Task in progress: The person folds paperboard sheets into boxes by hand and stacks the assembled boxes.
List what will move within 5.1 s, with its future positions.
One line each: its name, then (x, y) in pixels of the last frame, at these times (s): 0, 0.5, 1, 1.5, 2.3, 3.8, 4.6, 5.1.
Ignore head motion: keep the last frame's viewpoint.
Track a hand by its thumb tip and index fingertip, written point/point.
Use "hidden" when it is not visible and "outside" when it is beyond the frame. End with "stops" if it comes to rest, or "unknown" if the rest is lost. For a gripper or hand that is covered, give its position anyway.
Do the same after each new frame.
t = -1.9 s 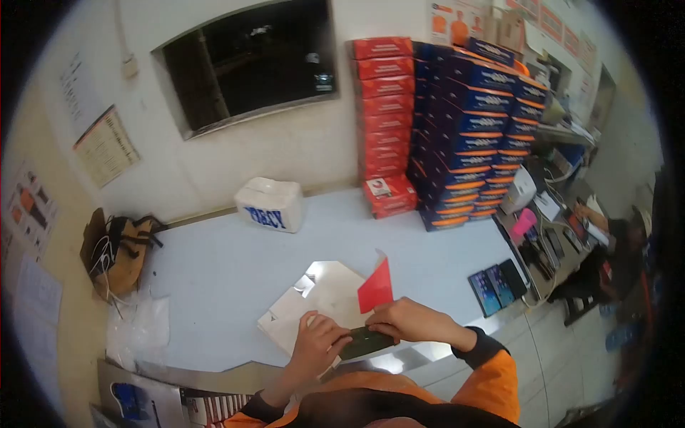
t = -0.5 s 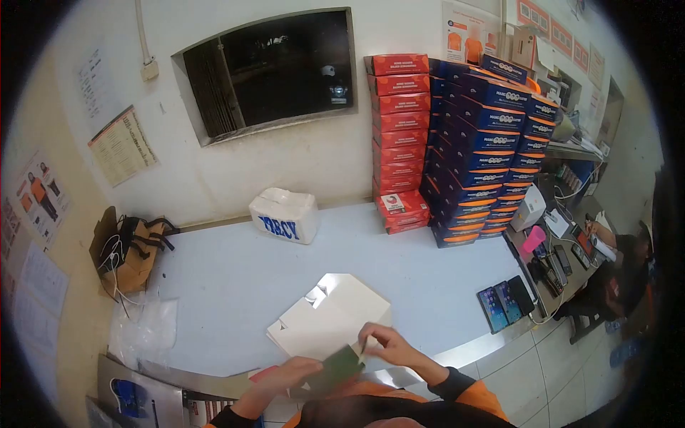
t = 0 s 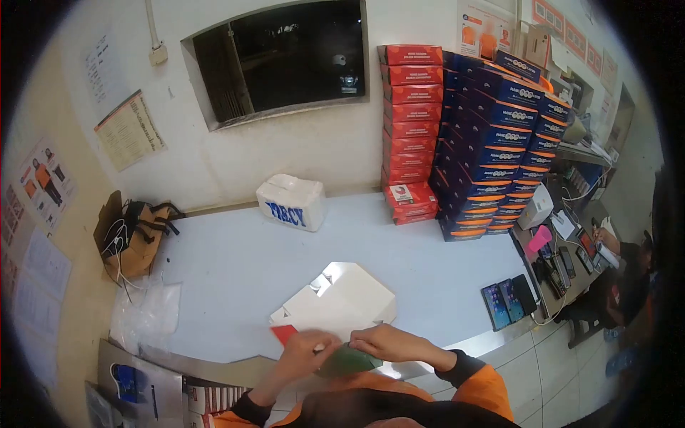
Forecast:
red paperboard food box: (334, 353) (348, 307) (353, 298) (339, 317) (340, 316) (417, 184) stops
left hand: (339, 352)/(339, 347) (321, 314)/(317, 300) (336, 320)/(334, 315) (299, 319)/(299, 316) (321, 341)/(310, 316) (364, 343)/(365, 329) (343, 358)/(346, 348) (331, 352)/(332, 351)
right hand: (355, 345)/(356, 344) (369, 313)/(374, 314) (353, 329)/(358, 325) (383, 299)/(391, 281) (366, 330)/(364, 304) (419, 189)/(405, 189) (432, 207)/(428, 209) (354, 363)/(343, 362)

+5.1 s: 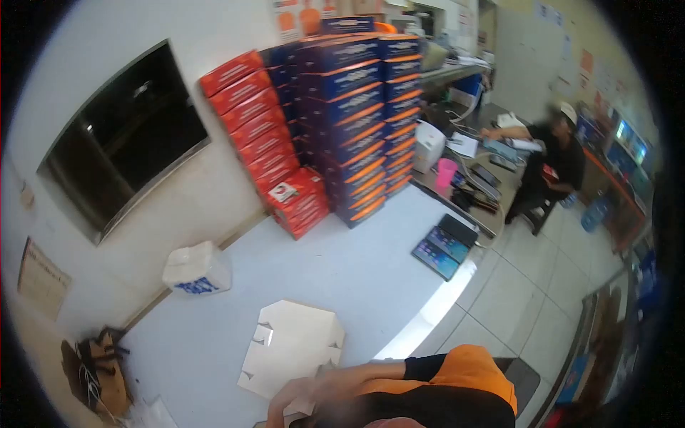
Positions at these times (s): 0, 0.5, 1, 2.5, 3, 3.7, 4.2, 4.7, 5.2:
red paperboard food box: (291, 351) (280, 344) (277, 345) (307, 356) (279, 353) (293, 401) (305, 408) (289, 393) (269, 363)
left hand: (308, 388)/(309, 386) (289, 377)/(292, 378) (282, 372)/(281, 375) (289, 395)/(282, 392) (212, 409)/(197, 388) (266, 427)/(265, 424) (285, 408)/(294, 413) (277, 409)/(272, 402) (257, 379)/(249, 375)
right hand: (322, 399)/(314, 401) (305, 390)/(289, 383) (337, 390)/(322, 388) (314, 378)/(313, 374) (327, 323)/(321, 334) (303, 341)/(293, 340) (311, 392)/(305, 386) (301, 385)/(306, 383) (287, 365)/(292, 362)

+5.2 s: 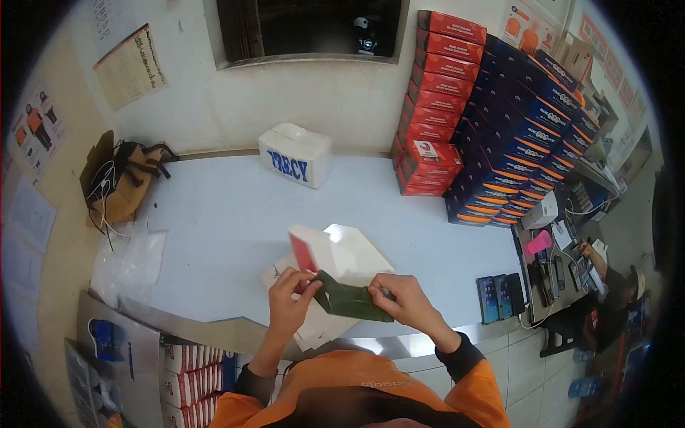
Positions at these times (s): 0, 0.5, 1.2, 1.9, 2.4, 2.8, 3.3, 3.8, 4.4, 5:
red paperboard food box: (340, 278) (337, 288) (339, 292) (332, 293) (329, 291) (390, 217) (441, 147) stops
red paperboard food box: (326, 285) (326, 285) (326, 285) (326, 285) (326, 285) (326, 285) (326, 285) (321, 284) (393, 349) outside
left hand: (318, 285)/(315, 276) (298, 280)/(296, 278) (308, 302)/(296, 280) (306, 318)/(306, 294) (312, 305)/(296, 281) (377, 279)/(350, 243) (338, 336)/(340, 311) (325, 315)/(322, 314) (358, 366)/(366, 363) (427, 424)/(426, 426)
right hand: (372, 292)/(375, 292) (330, 321)/(326, 298) (360, 284)/(365, 263) (360, 306)/(362, 288) (366, 307)/(361, 294) (406, 226)/(416, 226) (456, 157)/(454, 158) (356, 341)/(346, 339) (417, 341)/(423, 325) outside

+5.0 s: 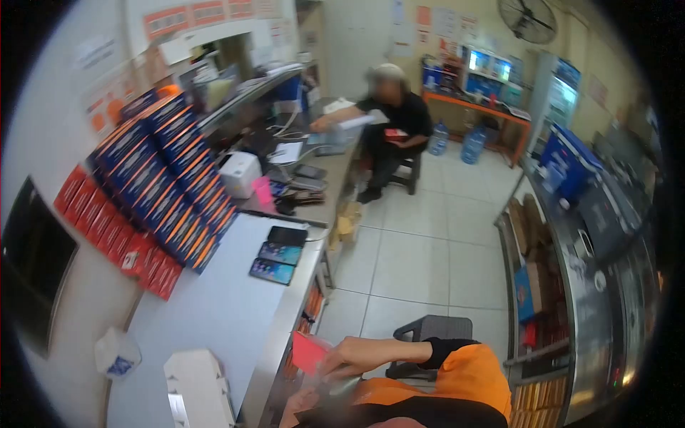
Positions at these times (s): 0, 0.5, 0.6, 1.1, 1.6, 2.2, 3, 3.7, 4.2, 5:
red paperboard food box: (321, 374) (391, 350) (402, 343) (376, 337) (363, 392) (353, 413) (281, 366) (199, 359) (189, 350) (182, 386)
left hand: (311, 394)/(316, 393) (383, 367)/(380, 361) (382, 346)/(376, 343) (325, 343)/(313, 326) (359, 400)/(358, 395) (356, 405)/(357, 414) (265, 397)/(255, 387) (177, 371)/(177, 372) (175, 370)/(173, 369) (171, 412)/(169, 410)
right hand: (335, 379)/(326, 376) (412, 352)/(410, 353) (420, 351)/(417, 355) (443, 326)/(435, 335) (415, 357)/(400, 338) (390, 388)/(391, 376) (312, 386)/(314, 380) (206, 370)/(211, 367) (189, 367)/(193, 365) (184, 370)/(171, 354)

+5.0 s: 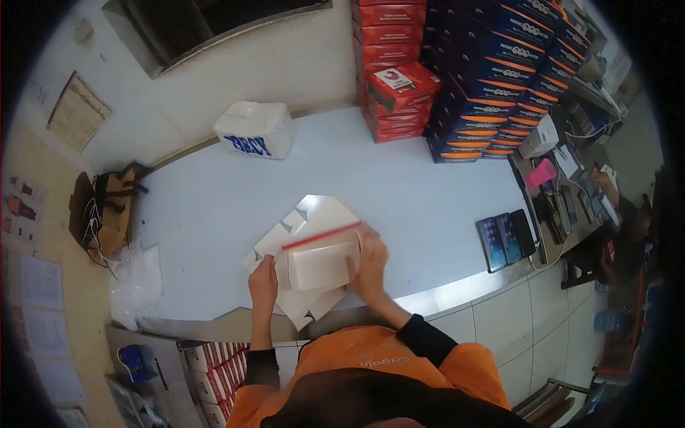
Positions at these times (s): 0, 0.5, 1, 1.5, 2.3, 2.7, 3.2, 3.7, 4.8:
red paperboard food box: (323, 260) (317, 260) (319, 259) (318, 251) (408, 73) (403, 66) stops
red paperboard food box: (305, 260) (305, 260) (305, 260) (305, 260) (305, 260) (305, 260) (305, 260) (335, 260) (333, 295)
left hand: (272, 264)/(271, 259) (289, 266)/(279, 256) (297, 287)/(294, 264) (300, 266)/(286, 247) (336, 303)/(337, 285) (322, 305)/(325, 293) (313, 304)/(321, 295) (338, 311)/(343, 304) (316, 313)/(326, 311)
right hand: (352, 255)/(363, 231) (352, 247)/(352, 222) (349, 274)/(348, 250) (348, 259)/(349, 240) (412, 68)/(431, 90) (424, 65)/(430, 89) (346, 232)/(332, 218) (327, 326)/(319, 312) (353, 286)/(361, 251)

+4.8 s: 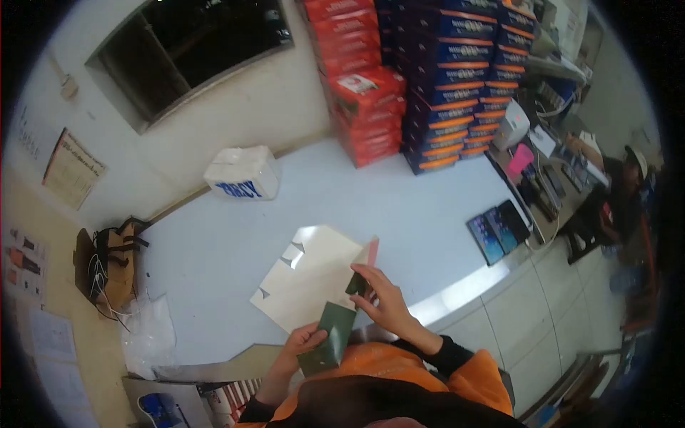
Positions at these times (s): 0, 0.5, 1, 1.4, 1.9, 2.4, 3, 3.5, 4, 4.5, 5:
red paperboard food box: (337, 310) (342, 318) (343, 293) (341, 296) (318, 287) (303, 349) (300, 354) (300, 290) (322, 262) (320, 283) (320, 285)
left hand: (325, 330)/(334, 327) (344, 342)/(354, 347) (310, 327)/(321, 317) (336, 310)/(332, 305) (261, 318)/(259, 297) (297, 351)/(298, 349) (302, 339)/(312, 345) (275, 308)/(266, 296) (299, 295)/(291, 286) (279, 302)/(279, 289) (300, 302)/(275, 284)
right hand: (354, 299)/(355, 265) (359, 319)/(352, 301) (372, 287)/(369, 289) (353, 306)/(353, 302) (383, 261)/(363, 259) (330, 329)/(316, 320) (313, 349)/(309, 341) (322, 292)/(325, 293) (315, 309)/(314, 301) (354, 263)/(349, 246) (341, 268)/(339, 246)

